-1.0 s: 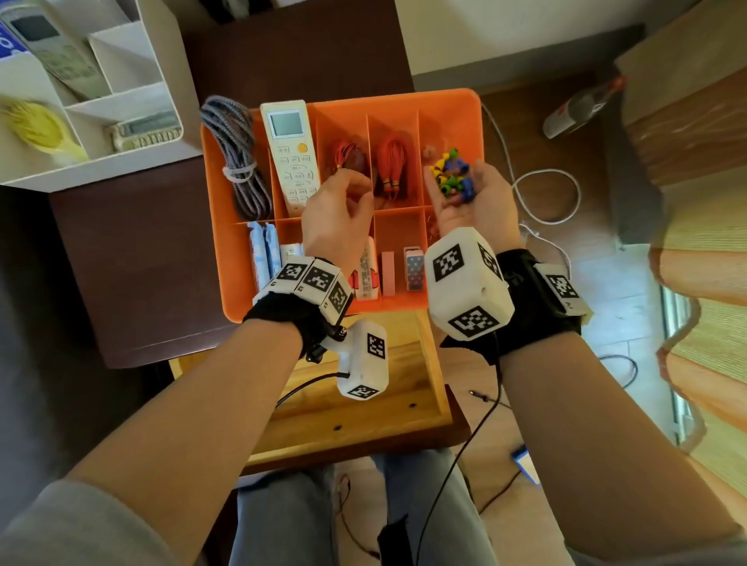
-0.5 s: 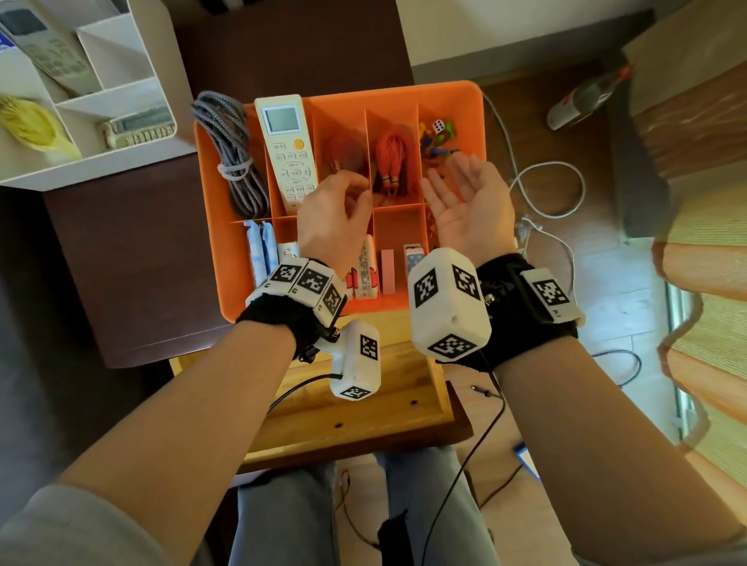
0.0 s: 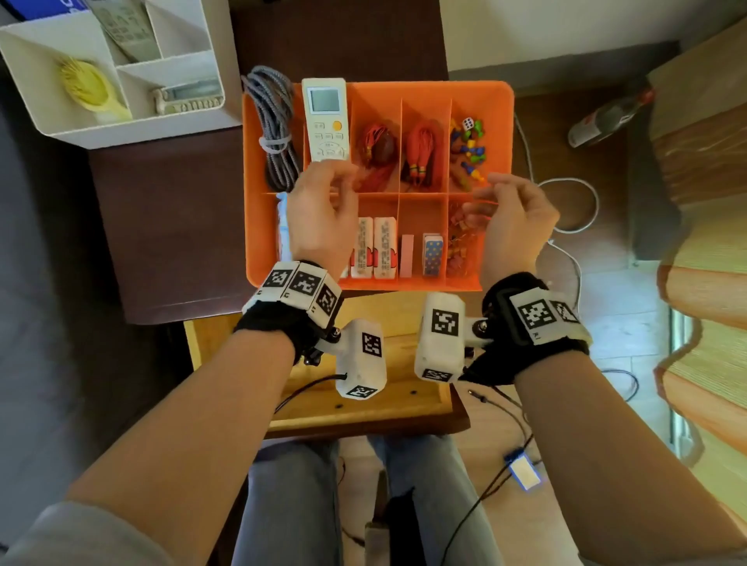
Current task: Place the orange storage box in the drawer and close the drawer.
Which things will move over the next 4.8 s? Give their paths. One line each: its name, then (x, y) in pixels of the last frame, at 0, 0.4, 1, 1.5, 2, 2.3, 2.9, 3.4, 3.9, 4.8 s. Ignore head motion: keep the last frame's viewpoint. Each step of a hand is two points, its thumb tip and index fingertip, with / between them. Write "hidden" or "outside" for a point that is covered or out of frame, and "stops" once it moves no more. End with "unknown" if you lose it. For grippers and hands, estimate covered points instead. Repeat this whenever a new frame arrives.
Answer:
bunch of colored pushpins: (469, 149) (469, 149) (470, 159) (440, 255) (405, 339) (398, 343) (398, 337) (389, 326) (394, 307) (393, 311)
orange storage box: (378, 187) (378, 187) (378, 192) (345, 291) (328, 380) (329, 384) (331, 374) (328, 363) (336, 338) (340, 336)
left hand: (345, 181)/(355, 170) (278, 231)/(254, 205) (251, 278)/(248, 254) (214, 379)/(212, 352) (218, 470)/(213, 443) (230, 473)/(226, 449) (234, 454)/(230, 432) (237, 434)/(237, 414) (251, 404)/(251, 387) (269, 395)/(264, 385)
right hand: (500, 189)/(488, 177) (507, 238)/(508, 236) (492, 254)/(480, 254) (457, 359)/(449, 348) (429, 430)/(417, 425) (431, 420)/(418, 426) (430, 409)/(427, 406) (421, 383)/(414, 389) (423, 363)/(420, 364) (433, 369)/(449, 359)

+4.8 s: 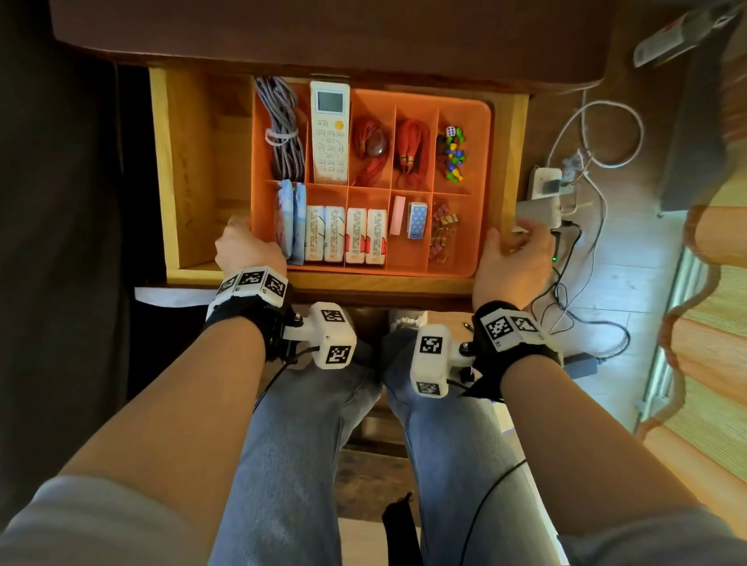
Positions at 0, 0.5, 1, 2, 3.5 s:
bunch of colored pushpins: (453, 154) (453, 150) (461, 151) (468, 151) hidden
left hand: (262, 242)/(256, 231) (269, 237)/(258, 214) (287, 247)/(261, 214) (307, 301)/(291, 260) (299, 102)/(286, 109)
right hand: (499, 229)/(518, 221) (502, 228)/(514, 227) (502, 228)/(513, 227) (446, 305)/(436, 282) (429, 107)/(435, 117)

